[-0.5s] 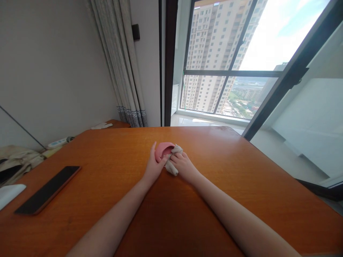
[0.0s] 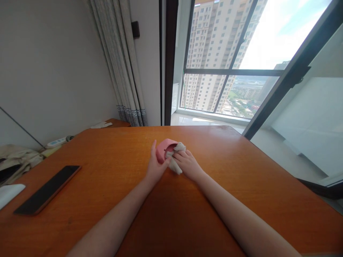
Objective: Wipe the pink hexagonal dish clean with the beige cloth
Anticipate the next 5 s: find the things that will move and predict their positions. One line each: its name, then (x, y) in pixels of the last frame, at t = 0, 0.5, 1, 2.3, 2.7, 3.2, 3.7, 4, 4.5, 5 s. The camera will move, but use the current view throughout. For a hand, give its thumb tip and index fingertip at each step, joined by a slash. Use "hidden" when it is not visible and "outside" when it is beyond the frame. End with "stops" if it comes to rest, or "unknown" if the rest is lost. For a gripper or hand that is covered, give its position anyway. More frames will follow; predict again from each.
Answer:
beige cloth: (175, 158) (173, 160) (173, 162) (172, 164) (171, 163) (171, 164) (171, 163) (172, 165) stops
left hand: (169, 159)/(157, 143) (168, 154)/(162, 145) (165, 156)/(161, 144) (166, 154)/(158, 145) (161, 152)/(160, 144) (164, 153)/(160, 144) (166, 153)/(163, 148) (166, 154)/(157, 146) (168, 155)/(159, 150) (166, 154)/(158, 147)

